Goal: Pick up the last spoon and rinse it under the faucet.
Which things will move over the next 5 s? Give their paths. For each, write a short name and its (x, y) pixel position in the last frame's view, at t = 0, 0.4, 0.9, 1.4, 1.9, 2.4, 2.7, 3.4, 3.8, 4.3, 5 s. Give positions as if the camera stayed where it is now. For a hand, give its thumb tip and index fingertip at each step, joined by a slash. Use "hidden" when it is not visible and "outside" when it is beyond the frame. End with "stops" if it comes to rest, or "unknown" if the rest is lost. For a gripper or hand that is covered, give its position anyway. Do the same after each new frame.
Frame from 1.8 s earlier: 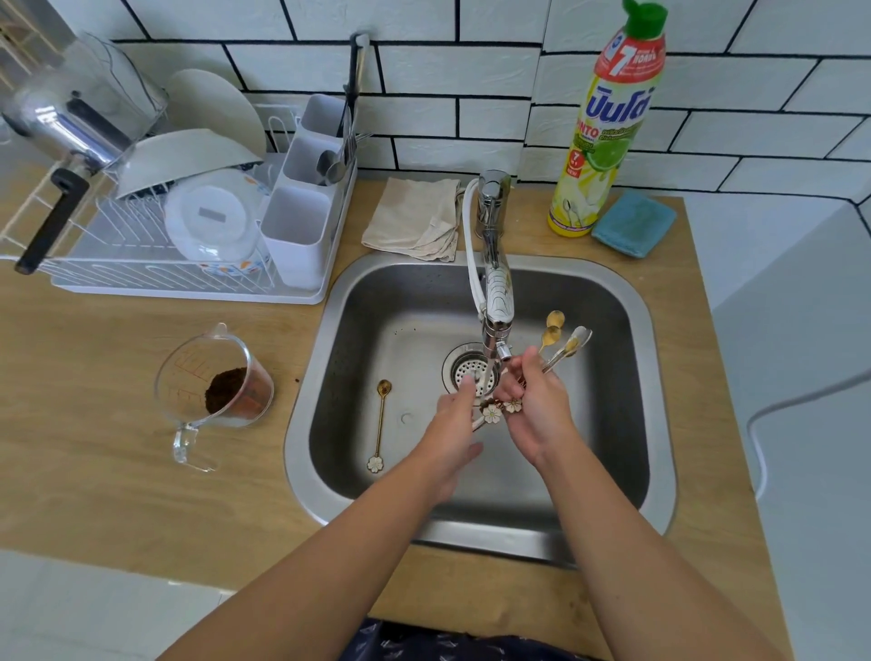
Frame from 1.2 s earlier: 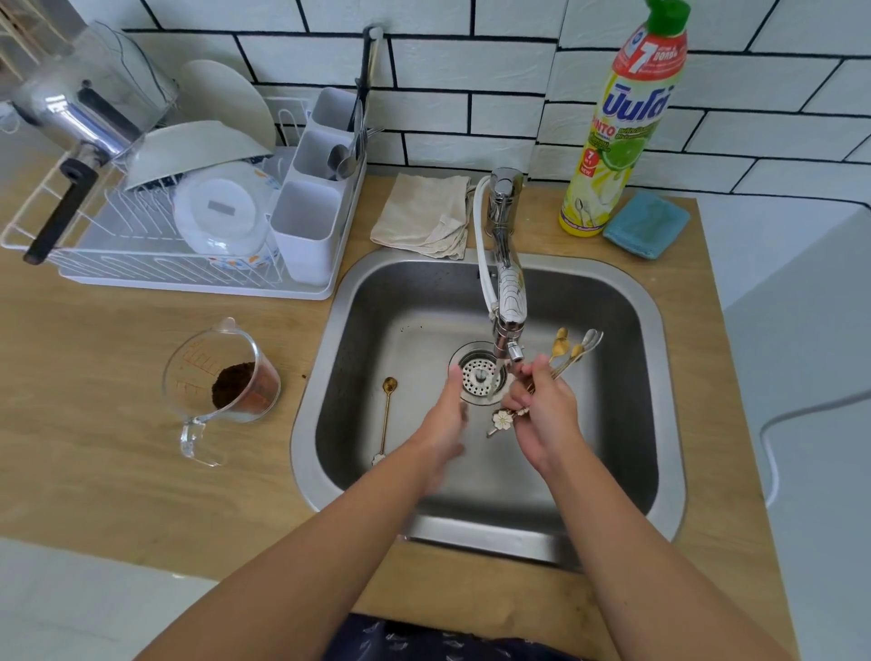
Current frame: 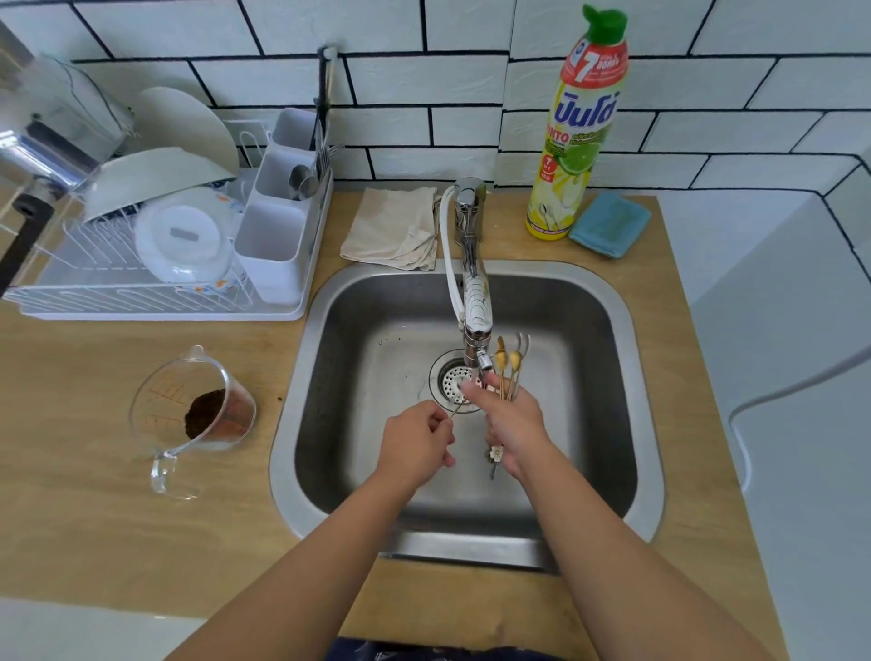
bunch of small gold and silver spoons: (505, 401) (496, 389) (495, 394) (497, 393) (499, 396) (499, 396) (498, 396) (496, 394) (497, 393) (502, 396) (554, 384)
gold spoon with flower handle: (449, 414) (447, 407) (448, 404) (450, 406) (443, 416) (444, 426) (448, 407) (445, 404) (442, 407) (447, 406) (510, 377)
left hand: (443, 418)/(448, 425) (447, 409)/(451, 421) (447, 406)/(451, 418) (451, 410)/(457, 422) (442, 407)/(453, 424) (454, 408)/(469, 421) (440, 409)/(454, 425) (442, 404)/(457, 422) (434, 406)/(447, 422) (442, 408)/(455, 418) (486, 379)/(493, 389)
right hand: (463, 384)/(474, 378) (469, 373)/(461, 382) (463, 381)/(459, 380) (473, 373)/(463, 379) (461, 379)/(455, 387) (466, 376)/(467, 386) (471, 381)/(464, 375) (465, 378)/(457, 370) (459, 379)/(456, 385) (476, 372)/(460, 373) (528, 356)/(516, 366)

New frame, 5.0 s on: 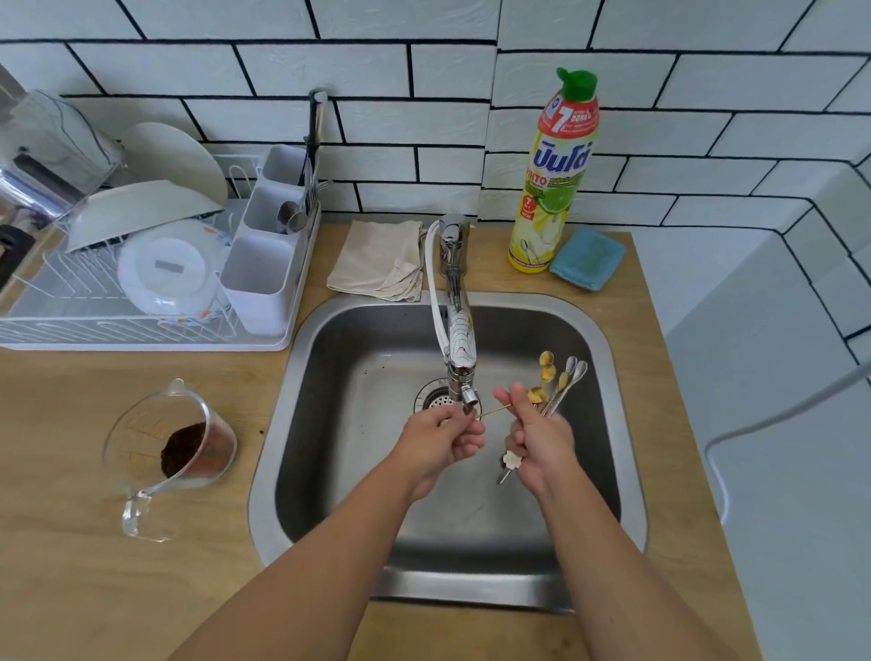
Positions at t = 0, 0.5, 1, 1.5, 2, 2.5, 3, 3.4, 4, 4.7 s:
bunch of small gold and silver spoons: (538, 416) (536, 419) (541, 416) (527, 422) (530, 415) (519, 411) (511, 415) (493, 416) (490, 425) (492, 427)
gold spoon with flower handle: (494, 410) (493, 411) (496, 401) (488, 406) (487, 400) (482, 394) (472, 403) (445, 425) (437, 431) (441, 439)
left hand: (471, 411)/(478, 420) (457, 408)/(470, 419) (465, 415)/(471, 417) (464, 414)/(482, 428) (460, 411)/(466, 418) (459, 406)/(471, 431) (453, 412)/(464, 434) (430, 434)/(442, 449) (439, 449)/(423, 457) (433, 440)/(445, 467)
right hand: (512, 387)/(500, 397) (515, 389)/(506, 399) (510, 390)/(511, 395) (499, 395)/(494, 400) (500, 388)/(498, 393) (493, 383)/(486, 391) (477, 394)/(477, 398) (456, 397)/(459, 395) (452, 405)/(450, 406) (456, 406)/(456, 410)

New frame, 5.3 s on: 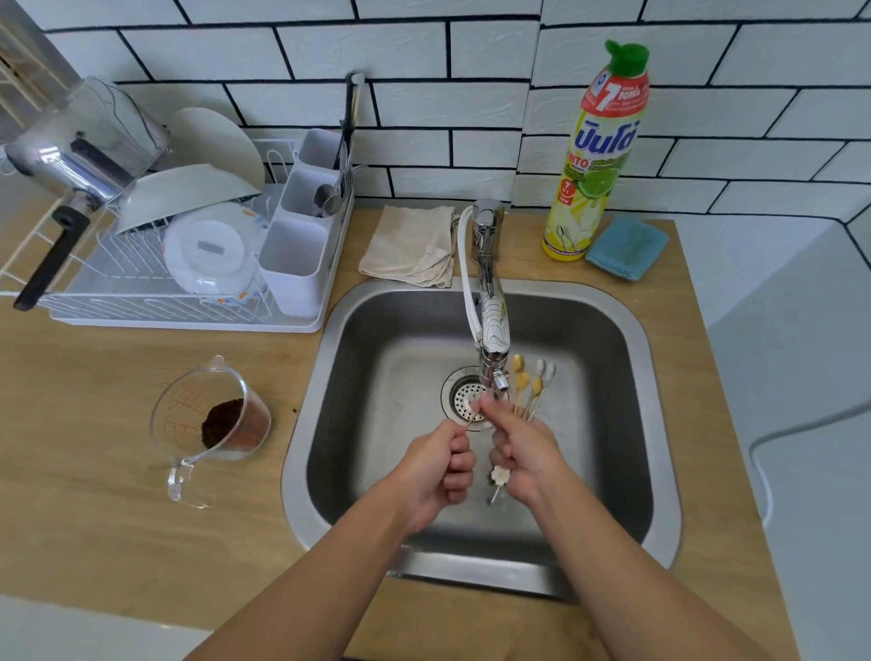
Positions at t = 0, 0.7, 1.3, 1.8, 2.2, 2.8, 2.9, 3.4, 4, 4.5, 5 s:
bunch of small gold and silver spoons: (517, 424) (509, 416) (508, 416) (512, 421) (509, 422) (508, 413) (529, 403) (558, 399) (563, 388) (541, 387) (530, 401)
gold spoon with flower handle: (464, 427) (447, 433) (450, 429) (449, 437) (445, 434) (471, 434) (487, 417) (529, 387) hidden hidden hidden
left hand: (466, 432)/(452, 446) (435, 438)/(445, 467) (442, 434)/(441, 460) (441, 439)/(443, 469) (439, 433)/(436, 456) (454, 450)/(465, 459) (457, 434)/(467, 436) (506, 401)/(515, 396) (490, 402)/(493, 408) (494, 428)/(485, 440) (486, 397)/(504, 426)
right hand: (477, 401)/(476, 401) (484, 393)/(480, 396) (487, 388)/(473, 392) (485, 394)/(475, 404) (483, 394)/(470, 397) (483, 389)/(475, 395) (501, 379)/(493, 384) (536, 372)/(517, 381) (548, 367)/(537, 371) (539, 367)/(531, 377) (527, 376)/(521, 395)

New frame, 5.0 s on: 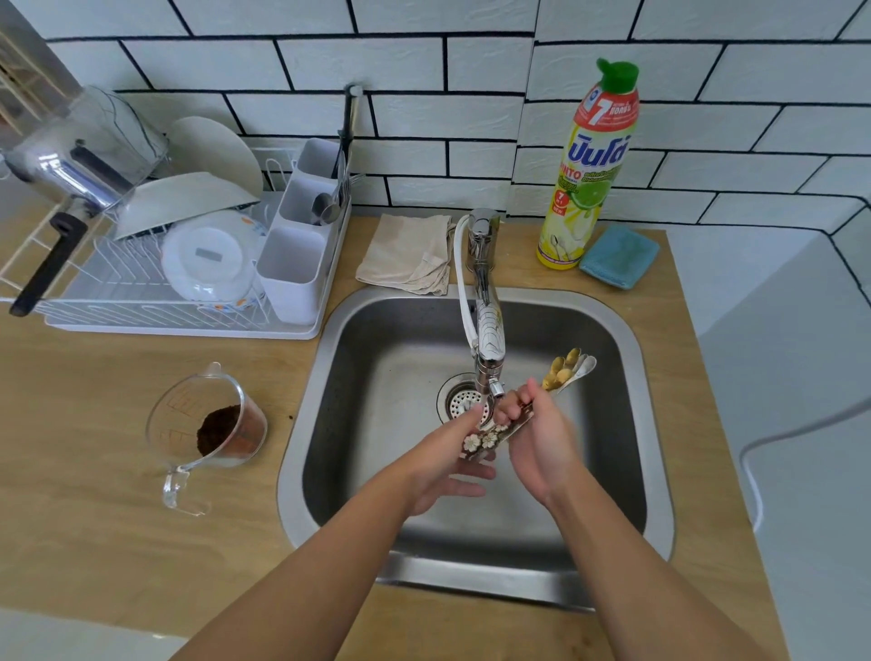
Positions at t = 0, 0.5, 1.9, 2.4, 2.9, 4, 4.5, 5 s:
bunch of small gold and silver spoons: (525, 408) (479, 435) (443, 443) (449, 452) (445, 451) (457, 453) (450, 443) (448, 444)
left hand: (481, 404)/(499, 433) (476, 447)/(487, 444) (454, 447)/(459, 455) (456, 440)/(468, 460) (447, 434)/(460, 446) (464, 445)/(480, 458) (466, 438)/(474, 463) (455, 438)/(468, 459)
right hand: (522, 383)/(516, 402) (473, 407)/(455, 430) (493, 393)/(477, 400) (481, 395)/(476, 393) (471, 406)/(466, 396) (475, 394)/(475, 395) (481, 383)/(464, 388) (480, 392)/(469, 386)

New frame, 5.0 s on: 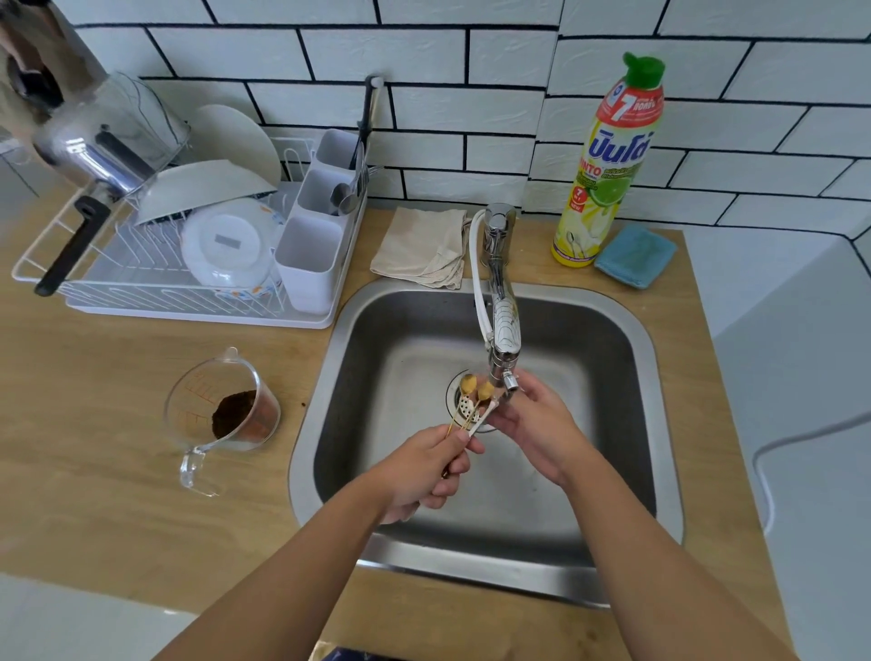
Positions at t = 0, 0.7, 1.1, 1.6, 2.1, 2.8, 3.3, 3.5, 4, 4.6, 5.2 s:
bunch of small gold and silver spoons: (459, 436) (453, 436) (459, 440) (464, 448) (460, 421) (536, 398) (507, 396) (469, 407) (513, 393) (406, 401) (418, 413)
left hand: (466, 430)/(478, 451) (464, 430)/(473, 434) (469, 434)/(479, 442) (473, 443)/(487, 454) (448, 430)/(454, 419) (521, 375)/(521, 402) (515, 415)/(501, 411) (481, 414)/(480, 432) (525, 390)/(524, 417) (416, 406)/(420, 430) (429, 448)/(418, 434)
right hand: (491, 386)/(481, 380) (486, 393)/(482, 385) (489, 386)/(480, 390) (483, 381)/(469, 392) (489, 382)/(479, 388) (592, 367)/(591, 359) (536, 356)/(532, 358) (499, 367)/(491, 357) (531, 350)/(536, 327) (552, 378)/(568, 391) (539, 424)/(539, 420)

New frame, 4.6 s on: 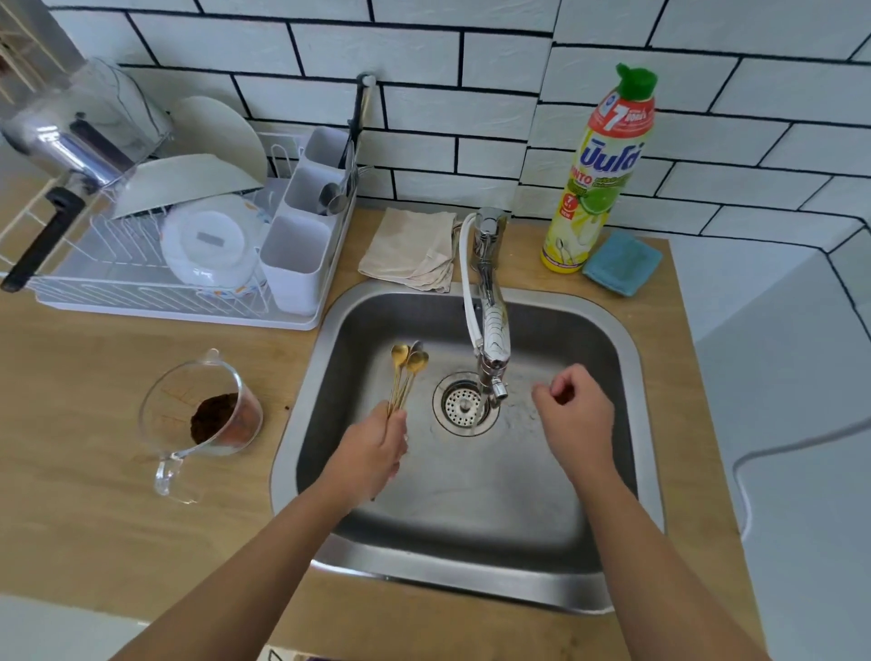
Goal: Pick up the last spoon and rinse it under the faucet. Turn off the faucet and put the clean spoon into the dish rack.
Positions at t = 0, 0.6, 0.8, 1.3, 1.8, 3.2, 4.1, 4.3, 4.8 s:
bunch of small gold and silver spoons: (393, 406) (405, 418) (403, 397) (387, 405) (396, 396) (384, 392) (391, 385) (390, 392) (423, 433)
left hand: (403, 411)/(406, 436) (415, 453)/(404, 439) (416, 425)/(405, 422) (398, 442)/(381, 415) (404, 416)/(394, 408) (390, 406)/(387, 421) (396, 403)/(396, 410) (394, 404)/(390, 412) (431, 439)/(430, 459)
right hand: (540, 385)/(555, 398) (526, 431)/(526, 426) (523, 412)/(532, 415) (512, 263)/(511, 293) (473, 244)/(483, 233) (550, 392)/(564, 403) (539, 411)/(540, 402) (519, 421)/(529, 415) (459, 421)/(456, 456)

